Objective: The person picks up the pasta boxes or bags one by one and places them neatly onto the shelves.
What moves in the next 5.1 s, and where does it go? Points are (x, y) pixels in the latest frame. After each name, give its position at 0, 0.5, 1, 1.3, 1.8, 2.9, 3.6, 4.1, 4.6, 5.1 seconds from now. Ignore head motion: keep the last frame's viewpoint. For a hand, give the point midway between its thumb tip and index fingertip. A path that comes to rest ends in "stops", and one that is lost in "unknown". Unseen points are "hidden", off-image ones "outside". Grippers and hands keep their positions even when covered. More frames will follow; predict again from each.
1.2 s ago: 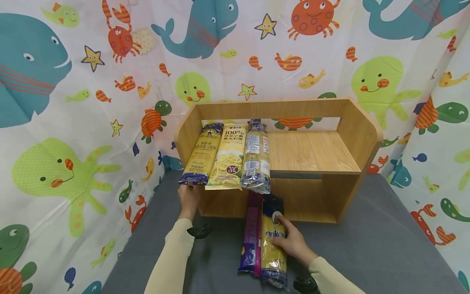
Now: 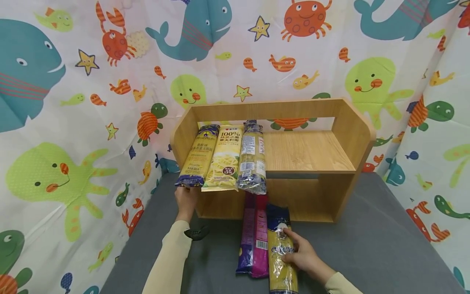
yellow and blue Ankara spaghetti bag: (281, 252) (293, 258) (306, 257) (317, 249) (325, 229) (299, 179) (285, 161) (280, 156) stops
right hand: (285, 243) (296, 250) (306, 244) (317, 237) (328, 210) (300, 164) (287, 150) (284, 144) (279, 145) (279, 151)

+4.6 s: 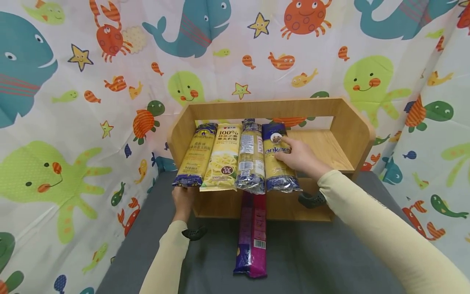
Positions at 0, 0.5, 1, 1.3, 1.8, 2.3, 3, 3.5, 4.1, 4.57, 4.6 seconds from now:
right hand: (278, 145) (278, 151) (276, 153) (280, 153) (305, 163) (317, 187) (281, 220) (262, 222) (252, 223) (255, 225) (256, 226)

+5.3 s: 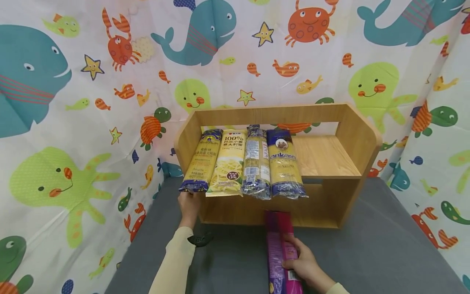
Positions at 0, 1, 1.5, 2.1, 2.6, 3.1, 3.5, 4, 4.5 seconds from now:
pink and purple pasta bag: (283, 256) (329, 265) (363, 254) (347, 202) (325, 170) (315, 159) (314, 158) (314, 160) (317, 162)
left hand: (199, 184) (199, 183) (198, 182) (198, 186) (199, 186) (199, 185) (198, 183) (199, 187) (200, 198)
right hand: (285, 248) (328, 252) (363, 236) (344, 182) (324, 159) (316, 151) (314, 149) (315, 149) (322, 160)

